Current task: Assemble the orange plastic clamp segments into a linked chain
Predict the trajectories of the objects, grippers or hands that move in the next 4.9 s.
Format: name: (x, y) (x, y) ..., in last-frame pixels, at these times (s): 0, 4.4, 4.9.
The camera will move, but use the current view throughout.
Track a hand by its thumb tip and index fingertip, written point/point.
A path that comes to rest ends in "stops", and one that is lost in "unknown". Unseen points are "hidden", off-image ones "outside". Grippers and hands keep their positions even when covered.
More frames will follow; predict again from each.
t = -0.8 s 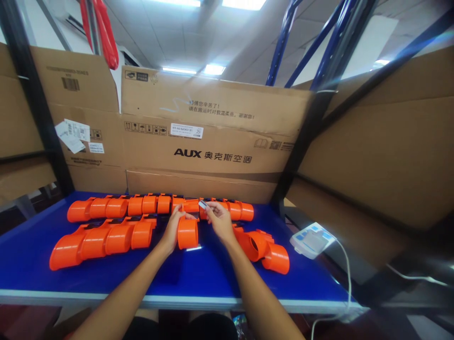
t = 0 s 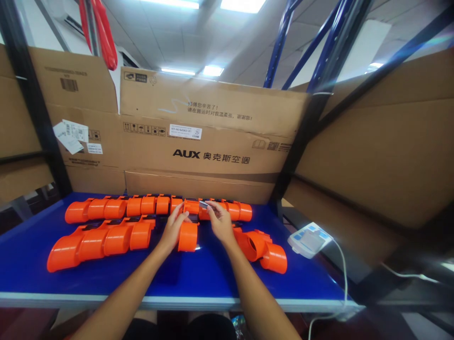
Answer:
orange plastic ring clamp segment: (188, 232) (178, 226) (177, 226)
small silver metal blade: (205, 204) (183, 196) (183, 196)
left hand: (188, 211)/(185, 203) (175, 203)/(176, 197) (175, 203)/(175, 197)
right hand: (208, 207)/(205, 202) (189, 231)/(185, 230) (195, 226)/(191, 221)

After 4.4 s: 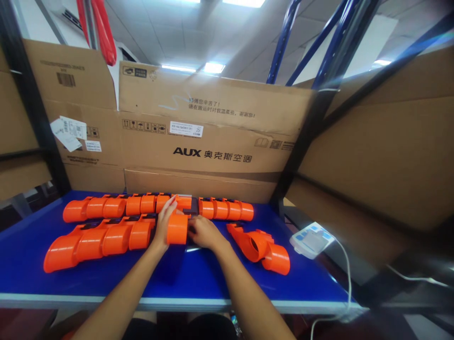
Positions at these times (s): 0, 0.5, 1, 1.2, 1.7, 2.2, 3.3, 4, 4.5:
orange plastic ring clamp segment: (178, 226) (177, 226) (188, 230) (189, 236) (189, 238) (178, 230) (187, 239) (187, 241) (186, 238)
small black plastic clip: hidden (194, 221) (203, 201) (197, 204) (193, 205) (182, 201) (187, 206) (189, 207) (186, 203)
left hand: (175, 202)/(176, 197) (175, 202)/(175, 196) (185, 209)/(181, 197) (190, 213)/(186, 199) (192, 214)/(188, 202) (179, 206)/(177, 201) (189, 211)/(183, 203) (192, 214)/(185, 203) (189, 210)/(184, 202)
right hand: (189, 231)/(185, 230) (196, 226)/(191, 220) (208, 206)/(205, 199) (204, 208)/(201, 201) (199, 211)/(195, 203) (197, 231)/(197, 226) (198, 211)/(200, 208) (199, 216)/(200, 219) (202, 209)/(203, 210)

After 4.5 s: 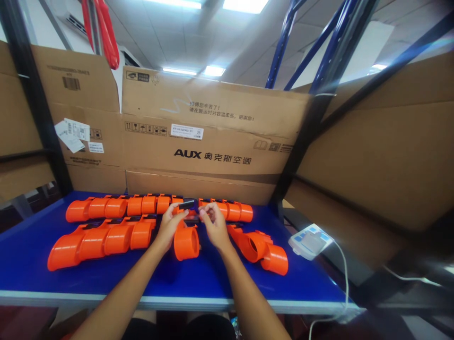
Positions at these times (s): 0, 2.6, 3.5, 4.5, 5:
orange plastic ring clamp segment: (187, 238) (181, 232) (179, 233) (201, 228) (203, 227)
small blue plastic piece: (198, 211) (173, 201) (171, 201) (187, 208) (189, 211)
left hand: (190, 210)/(185, 203) (172, 200)/(182, 206) (173, 199)/(181, 206) (188, 211)/(189, 204) (190, 215)/(190, 204)
right hand: (202, 210)/(203, 211) (198, 222)/(198, 226) (193, 218)/(195, 214) (203, 216)/(201, 206) (203, 216)/(202, 204)

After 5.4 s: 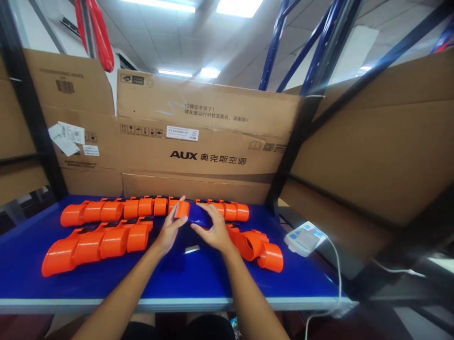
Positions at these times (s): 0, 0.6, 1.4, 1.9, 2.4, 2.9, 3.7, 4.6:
orange plastic ring clamp segment: (190, 213) (183, 214) (193, 235) (188, 217) (201, 204) (257, 204) (256, 213) (256, 213)
small black plastic clip: hidden hidden (180, 207) (164, 200) (182, 187) hidden hidden hidden
small blue plastic piece: hidden hidden hidden (178, 206) (187, 186) hidden hidden hidden
left hand: (186, 216)/(184, 198) (186, 212)/(180, 204) (182, 211)/(185, 204) (167, 202)/(169, 204) (156, 202)/(173, 205) (179, 207)/(181, 210) (184, 211)/(185, 212) (184, 211)/(186, 212)
right hand: (193, 224)/(196, 204) (189, 228)/(192, 204) (197, 215)/(192, 226) (192, 230)/(195, 207) (211, 207)/(211, 206) (258, 196)/(267, 208) (257, 221)/(265, 225) (262, 230)/(264, 227)

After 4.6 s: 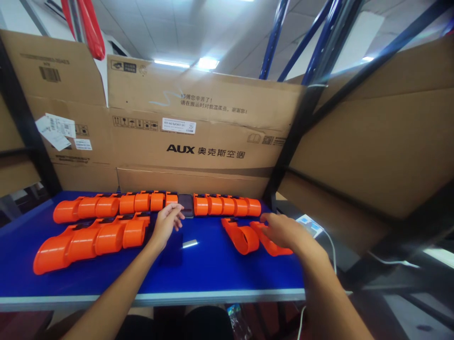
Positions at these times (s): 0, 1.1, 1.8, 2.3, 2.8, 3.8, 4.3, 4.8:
orange plastic ring clamp segment: (273, 242) (166, 220) (181, 233) (184, 234) (181, 234) (182, 235) (189, 238) (188, 235)
small silver metal blade: (189, 244) (187, 243) (200, 209) (203, 205) (203, 206) (203, 206) (202, 204) (196, 203)
left hand: (181, 205)/(183, 206) (163, 198)/(174, 203) (182, 204)/(186, 212) (187, 207)/(188, 205) (185, 206)/(187, 205) (186, 205)/(188, 201) (190, 209)/(189, 202) (187, 206)/(184, 198)
right hand: (260, 224)/(261, 220) (190, 245)/(189, 231) (198, 210)/(201, 212) (202, 206)/(202, 207) (201, 207)/(201, 208) (202, 205)/(202, 207) (200, 206)/(200, 205) (205, 204)/(202, 202)

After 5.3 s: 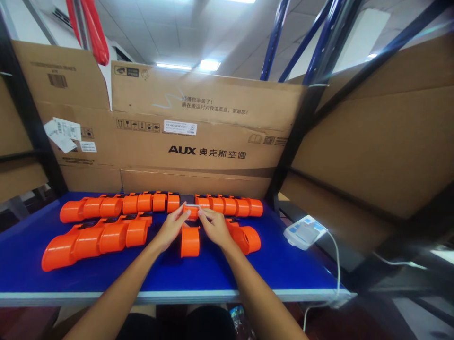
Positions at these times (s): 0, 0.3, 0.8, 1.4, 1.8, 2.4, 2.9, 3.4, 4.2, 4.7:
orange plastic ring clamp segment: (190, 237) (187, 235) (182, 233) (190, 242) (190, 240) (187, 238) (187, 239) (184, 238) (176, 230) (175, 233)
small black plastic clip: hidden hidden hidden (253, 221) (215, 200) (193, 207) (190, 207) (187, 205) (178, 198) (177, 199)
left hand: (190, 211)/(189, 202) (190, 208)/(193, 204) (186, 206)/(189, 208) (194, 213)/(196, 212) (193, 213)/(193, 205) (192, 214)/(189, 203) (192, 213)/(190, 205) (190, 212)/(187, 199) (178, 206)/(178, 203) (178, 205)/(179, 196)
right hand: (196, 217)/(195, 218) (202, 210)/(202, 207) (250, 222)/(254, 227) (252, 228)/(256, 232) (218, 204)/(214, 198) (199, 212)/(197, 204) (196, 213)/(194, 201) (198, 209)/(194, 200) (180, 225)/(176, 222) (171, 227)/(171, 227)

